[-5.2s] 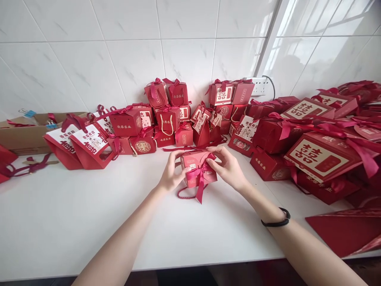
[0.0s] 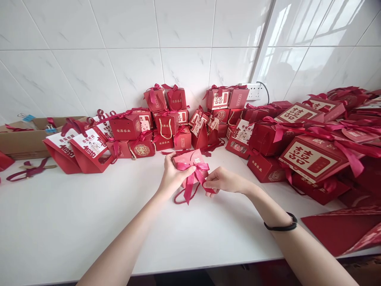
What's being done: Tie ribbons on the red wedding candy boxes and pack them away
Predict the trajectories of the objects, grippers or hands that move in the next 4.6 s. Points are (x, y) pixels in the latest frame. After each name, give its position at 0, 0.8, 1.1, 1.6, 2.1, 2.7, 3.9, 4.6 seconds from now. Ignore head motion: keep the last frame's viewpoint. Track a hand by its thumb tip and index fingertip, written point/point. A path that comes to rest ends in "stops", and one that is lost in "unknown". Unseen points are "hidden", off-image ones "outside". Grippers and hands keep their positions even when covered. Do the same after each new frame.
left hand: (194, 166)/(178, 154) (194, 169)/(180, 154) (194, 170)/(182, 154) (188, 164)/(178, 159) (186, 161)/(182, 165) (183, 162)/(180, 164) (191, 168)/(181, 150) (191, 165)/(178, 154)
right hand: (205, 185)/(209, 195) (205, 171)/(212, 180) (203, 164)/(208, 169) (203, 161)/(209, 168) (206, 158)/(211, 165) (208, 159)/(208, 163) (203, 171)/(204, 159) (199, 181)/(200, 151)

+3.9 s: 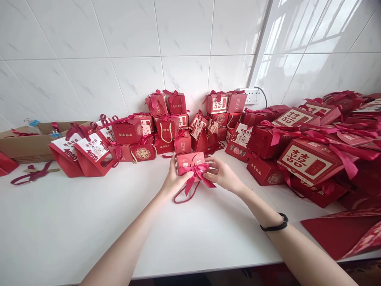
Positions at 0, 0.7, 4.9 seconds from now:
left hand: (192, 171)/(181, 154) (191, 168)/(179, 157) (180, 174)/(178, 161)
right hand: (203, 174)/(203, 163) (199, 184)/(199, 155) (285, 257)/(285, 252)

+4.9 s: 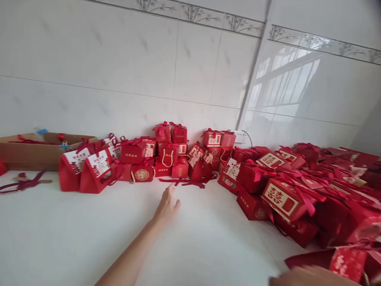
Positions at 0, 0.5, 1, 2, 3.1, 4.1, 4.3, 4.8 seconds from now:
red candy box with ribbon bow and gold cord handle: (168, 154) (165, 156) (167, 155) (164, 156) (186, 196) (189, 193) stops
left hand: (177, 199)/(176, 185) (176, 202)/(180, 200) (184, 210)/(186, 206) (176, 199)/(180, 198) (185, 190)/(180, 182) (188, 196)/(184, 185) (183, 191)/(180, 190) (183, 190)/(178, 193)
right hand: outside (167, 156)/(176, 150) (161, 153)/(177, 146) (168, 162)/(175, 142) (196, 194)/(203, 199) (196, 196)/(202, 196) (198, 195)/(201, 198) (200, 193)/(199, 197)

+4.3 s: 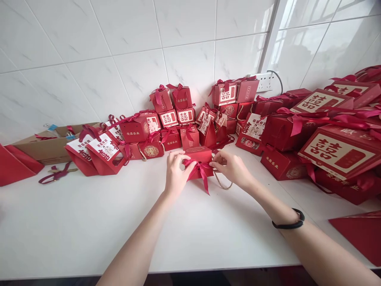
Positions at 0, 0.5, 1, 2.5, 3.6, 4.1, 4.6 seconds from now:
left hand: (193, 161)/(189, 161) (192, 161)/(188, 164) (194, 164)/(190, 167) (199, 165)/(186, 155) (190, 158)/(182, 152) (184, 157)/(182, 161) (188, 158)/(186, 164)
right hand: (211, 163)/(215, 166) (213, 161)/(213, 165) (214, 151)/(218, 157) (211, 153)/(214, 162) (207, 160)/(211, 163) (207, 159)/(211, 166) (212, 153)/(215, 161)

